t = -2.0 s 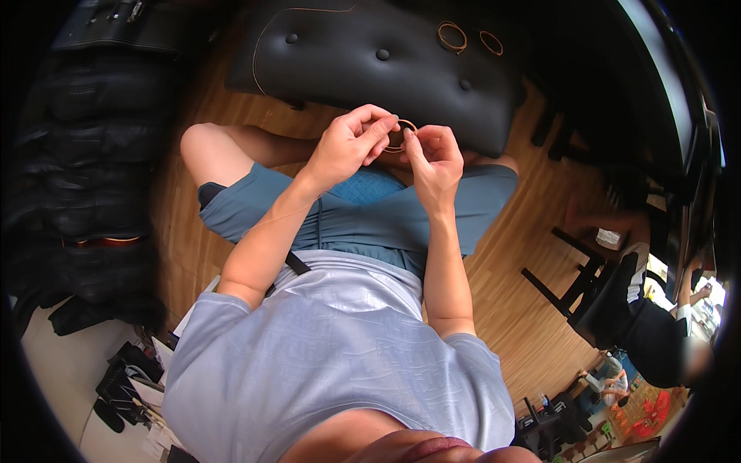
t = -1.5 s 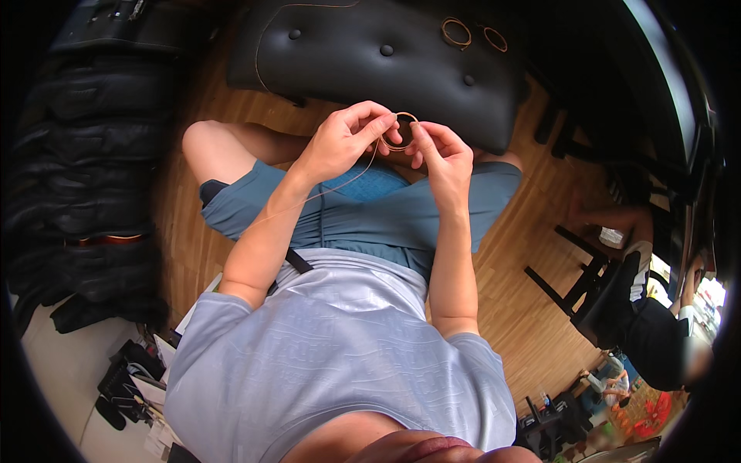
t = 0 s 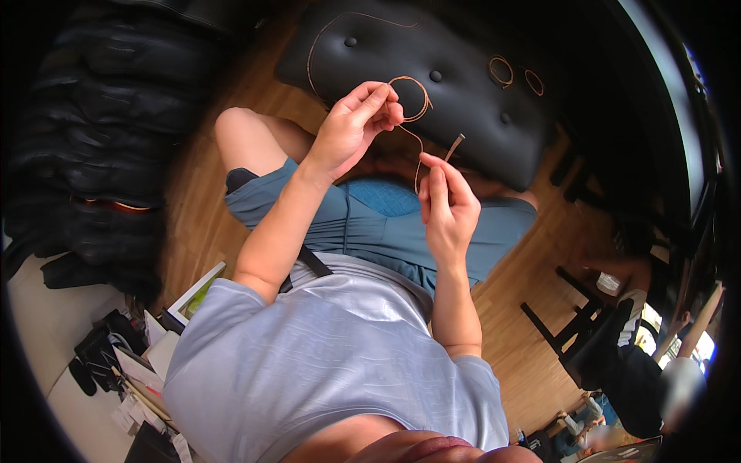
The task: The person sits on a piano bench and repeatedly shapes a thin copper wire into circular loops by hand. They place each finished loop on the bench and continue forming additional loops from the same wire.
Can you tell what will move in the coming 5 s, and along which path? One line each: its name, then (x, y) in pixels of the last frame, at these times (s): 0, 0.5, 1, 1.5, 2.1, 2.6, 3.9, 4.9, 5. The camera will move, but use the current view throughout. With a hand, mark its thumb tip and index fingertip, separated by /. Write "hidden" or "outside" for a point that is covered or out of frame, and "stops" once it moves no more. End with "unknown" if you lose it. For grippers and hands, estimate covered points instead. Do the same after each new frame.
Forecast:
coiled copper wire: (408, 100) (415, 113) (430, 147) (433, 154) (431, 155) (431, 149) (428, 150) (420, 143) (421, 141)
left hand: (380, 88)/(395, 96) (388, 95)/(402, 106) (416, 121)/(422, 137) (423, 131)/(427, 144) (424, 132)/(426, 145) (421, 128)/(423, 140) (421, 132)/(424, 141) (412, 123)/(414, 129) (413, 122)/(415, 128)
right hand: (429, 171)/(418, 159) (476, 164)/(468, 152) (459, 162)/(451, 153) (437, 174)/(443, 154) (436, 172)/(454, 145) (448, 160)/(452, 152) (443, 162)/(449, 157) (560, 183)/(557, 185) (556, 182)/(558, 186)

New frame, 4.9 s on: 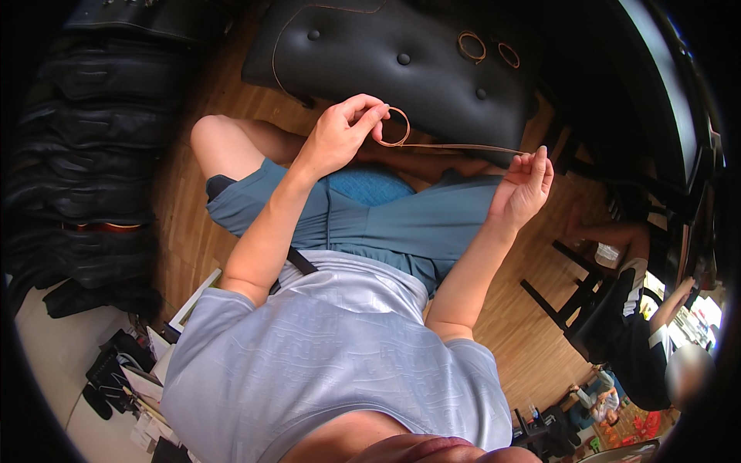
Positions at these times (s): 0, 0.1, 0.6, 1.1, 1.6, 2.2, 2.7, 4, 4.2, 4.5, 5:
coiled copper wire: (393, 127) (393, 126) (396, 132) (397, 150) (391, 155) (390, 149) (403, 141) (414, 148) (412, 146) (413, 143) (418, 132)
left hand: (381, 108)/(386, 114) (382, 107)/(386, 113) (387, 111)/(392, 119) (400, 127)/(405, 133) (399, 129)/(403, 137) (392, 127)/(391, 134) (394, 119)/(401, 125) (386, 112)/(393, 106) (387, 111)/(397, 107) (396, 118)/(406, 119) (411, 148)/(415, 121)
right hand: (544, 155)/(542, 157) (540, 153)/(543, 158) (466, 132)/(465, 124) (416, 136)/(414, 126) (399, 146)/(403, 140) (515, 130)/(516, 128) (447, 138)/(481, 110) (439, 142)/(430, 137) (437, 140)/(429, 134) (437, 137)/(429, 131) (443, 132)/(437, 125)

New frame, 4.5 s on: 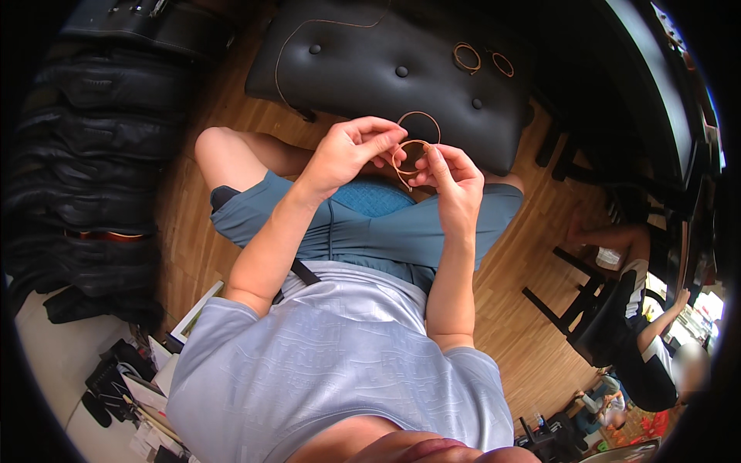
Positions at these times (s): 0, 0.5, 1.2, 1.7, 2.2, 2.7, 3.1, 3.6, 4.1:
coiled copper wire: (411, 157) (416, 146) (421, 146) (417, 139) (433, 134) (393, 174) (371, 215) (389, 175) (400, 135)
left hand: (394, 133)/(404, 134) (410, 162)/(413, 136) (380, 127)/(389, 117) (407, 151)/(414, 135) (384, 188)/(396, 162) (367, 192)/(373, 171) (355, 217)/(364, 214) (367, 173)/(381, 173) (385, 123)/(402, 124)
right hand: (435, 151)/(427, 145) (441, 146)/(435, 139) (442, 146)/(432, 143) (435, 144)/(428, 140) (451, 142)/(444, 137) (417, 177)/(407, 171) (390, 219)/(385, 209) (415, 197)/(410, 182) (424, 160)/(417, 144)

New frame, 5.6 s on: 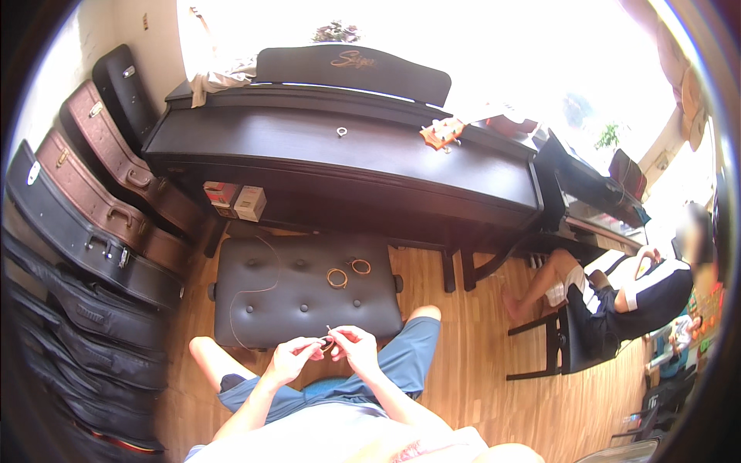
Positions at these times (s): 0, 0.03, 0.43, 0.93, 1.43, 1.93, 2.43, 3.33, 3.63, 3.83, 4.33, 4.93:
coiled copper wire: (325, 344) (325, 342) (315, 347) (322, 354) (320, 356) (302, 295) (309, 293) (304, 280) stops
left hand: (316, 345)/(322, 340) (316, 345)/(322, 340) (307, 344)/(312, 338) (316, 352)/(322, 347) (319, 348)/(321, 343) (295, 297)/(296, 293) (297, 285)/(297, 283) (288, 303)/(272, 284) (283, 298)/(259, 276) (284, 300)/(262, 280) (277, 304)/(263, 283) (272, 308)/(260, 289)
right hand: (334, 334)/(331, 331) (334, 334)/(330, 331) (328, 347)/(320, 343) (334, 350)/(325, 356) (326, 350)/(322, 347) (345, 342)/(346, 335) (351, 348)/(350, 344) (358, 303)/(380, 284) (354, 296)/(381, 277) (357, 298)/(382, 280) (365, 301)/(382, 284) (365, 300)/(382, 283)

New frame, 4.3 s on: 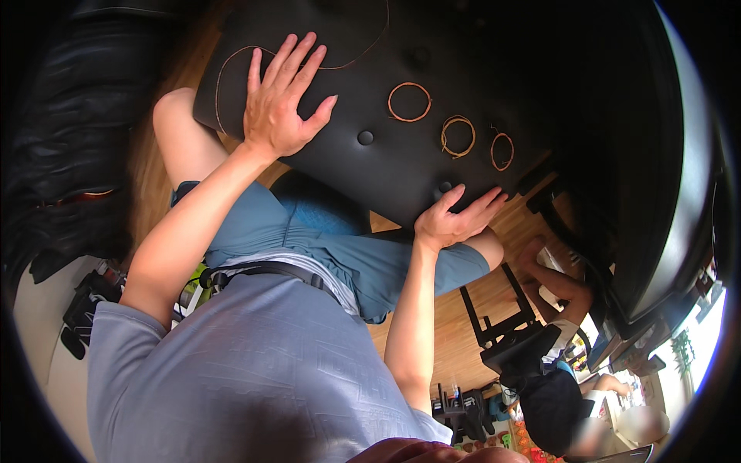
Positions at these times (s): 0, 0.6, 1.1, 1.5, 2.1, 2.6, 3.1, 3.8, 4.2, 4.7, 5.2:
left hand: (328, 97)/(326, 47) (313, 102)/(313, 54) (317, 94)/(324, 47) (331, 78)/(332, 37) (334, 102)/(327, 43) (308, 103)/(319, 54) (313, 98)/(326, 50) (327, 88)/(329, 45) (315, 93)/(323, 49) (304, 99)/(318, 52) (314, 97)/(328, 50)
right hand: (460, 186)/(499, 189) (462, 194)/(501, 193) (460, 187)/(499, 186) (465, 175)/(503, 176) (451, 180)/(500, 183) (452, 199)/(498, 190) (454, 193)/(498, 187) unknown

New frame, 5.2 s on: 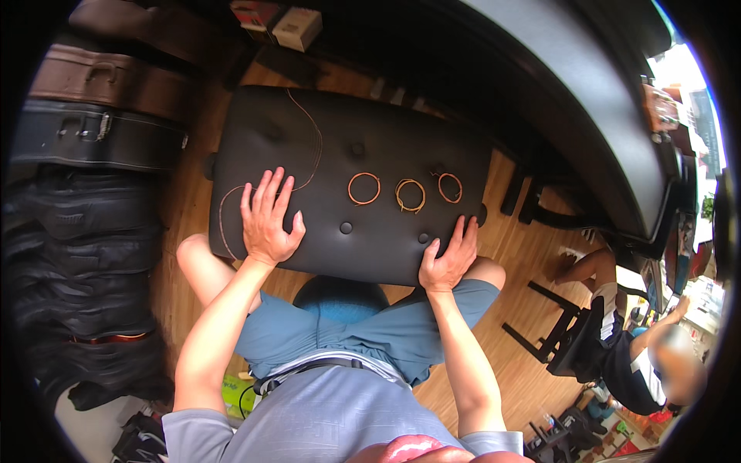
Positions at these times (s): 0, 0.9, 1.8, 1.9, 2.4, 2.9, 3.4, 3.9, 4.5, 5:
long thin copper wire: (255, 188) (255, 188) (255, 188) (255, 188) (255, 188) (246, 192) (333, 241) (297, 285) (298, 297) (258, 302)
left hand: (297, 215)/(292, 177) (299, 211)/(290, 176) (299, 213)/(289, 177) (301, 208)/(289, 174) (277, 214)/(247, 182) (290, 196)/(275, 170) (338, 305)/(340, 299) (323, 328)/(329, 285) (247, 290)/(277, 274) (99, 274)/(105, 247)
right hand: (435, 240)/(466, 217) (439, 235)/(464, 214) (439, 237)/(464, 214) (440, 233)/(465, 211) (420, 272)/(441, 256) (361, 304)/(361, 293) (332, 272)/(331, 247) (322, 296)/(315, 293) (360, 325)/(356, 321) (404, 330)/(402, 325)

